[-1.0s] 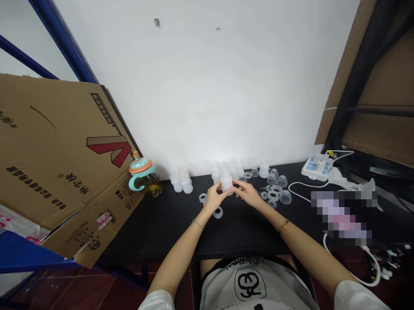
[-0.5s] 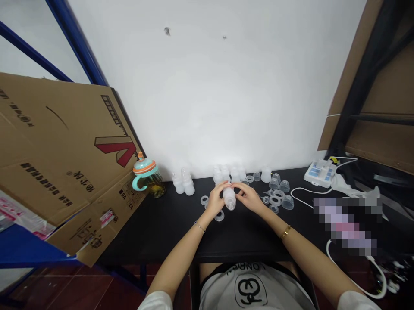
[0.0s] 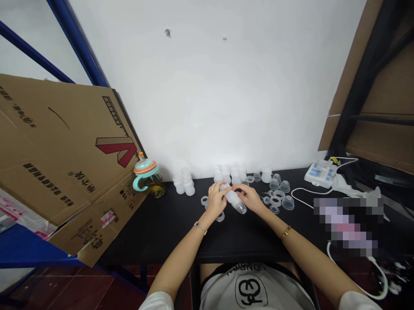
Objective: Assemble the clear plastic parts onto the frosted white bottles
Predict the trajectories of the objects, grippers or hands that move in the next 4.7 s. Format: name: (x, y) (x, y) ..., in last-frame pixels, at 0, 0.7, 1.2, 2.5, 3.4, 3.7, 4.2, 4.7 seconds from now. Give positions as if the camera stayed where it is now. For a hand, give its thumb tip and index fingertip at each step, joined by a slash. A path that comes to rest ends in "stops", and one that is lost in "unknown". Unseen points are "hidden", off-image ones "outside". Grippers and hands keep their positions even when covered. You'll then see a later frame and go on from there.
frosted white bottle with clear cap: (234, 199) (228, 183) (205, 175) (200, 179) (199, 179) (200, 179) (195, 179) (195, 181)
left hand: (223, 194)/(233, 188) (233, 193)/(230, 185) (212, 182)/(206, 177) (206, 186)/(204, 193) (211, 188)/(208, 192) (212, 190)/(208, 185) (209, 189)/(202, 185) (214, 188)/(210, 184)
right hand: (238, 192)/(233, 191) (235, 189)/(232, 184) (235, 190)/(232, 186) (232, 197)/(229, 195) (232, 205)/(229, 203) stops

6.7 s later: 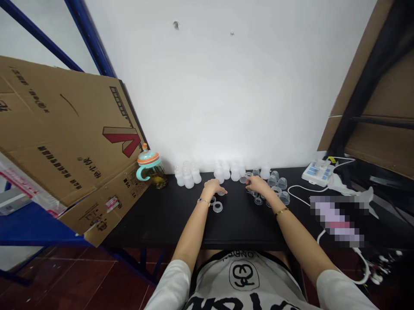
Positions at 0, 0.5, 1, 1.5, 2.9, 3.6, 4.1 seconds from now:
clear plastic collar ring: (221, 191) (229, 183) (228, 185) stops
clear silicone nipple: (250, 189) (247, 186) (246, 180) (242, 180) (240, 191) (239, 186) (240, 191)
left hand: (226, 193)/(219, 190) (230, 185)/(229, 178) (231, 187)/(229, 182) (232, 189)/(230, 184) stops
right hand: (247, 187)/(246, 184) (247, 185)/(247, 186) (245, 183)/(245, 181) (240, 183)/(241, 182) (239, 188)/(239, 189) (238, 181)/(240, 183) (239, 189)/(239, 190)

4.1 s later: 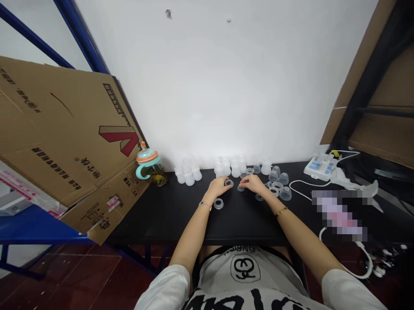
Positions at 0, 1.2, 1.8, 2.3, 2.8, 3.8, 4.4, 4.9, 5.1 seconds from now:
clear plastic collar ring: (229, 183) (229, 182) (226, 175) (223, 171) (220, 169) (219, 171) (220, 171) (222, 170) (226, 172)
clear silicone nipple: (241, 187) (244, 185) (244, 176) (246, 171) (249, 168) (248, 170) (248, 167) (243, 171) (236, 172)
left hand: (231, 186)/(230, 182) (231, 186)/(230, 181) (226, 179)/(228, 171) (225, 174)/(224, 166) (224, 170)/(220, 162) (218, 166)/(221, 168) (216, 166)/(223, 169) (219, 166)/(225, 171) (223, 168)/(227, 173)
right hand: (240, 185)/(240, 186) (243, 183)/(240, 184) (240, 175)/(242, 174) (242, 173)/(243, 169) (247, 167)/(245, 164) (250, 165)/(250, 167) (245, 168)/(246, 165) (240, 171)/(239, 169) (236, 175)/(236, 171)

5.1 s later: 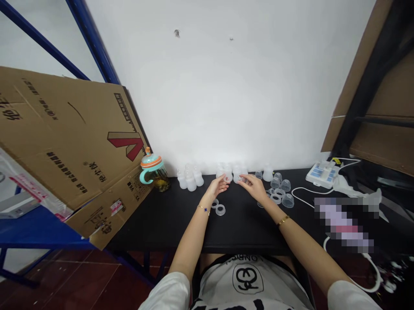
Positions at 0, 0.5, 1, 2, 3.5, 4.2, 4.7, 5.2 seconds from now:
left hand: (225, 174)/(228, 179) (232, 179)/(233, 184) (233, 179)/(233, 181) (234, 182)/(233, 176) (236, 184)/(234, 177) (236, 185)/(233, 177) (237, 186)/(235, 177) (234, 181)/(233, 179)
right hand: (238, 181)/(238, 177) (233, 188)/(234, 181) (234, 186)/(235, 181) (238, 180)/(236, 183) stops

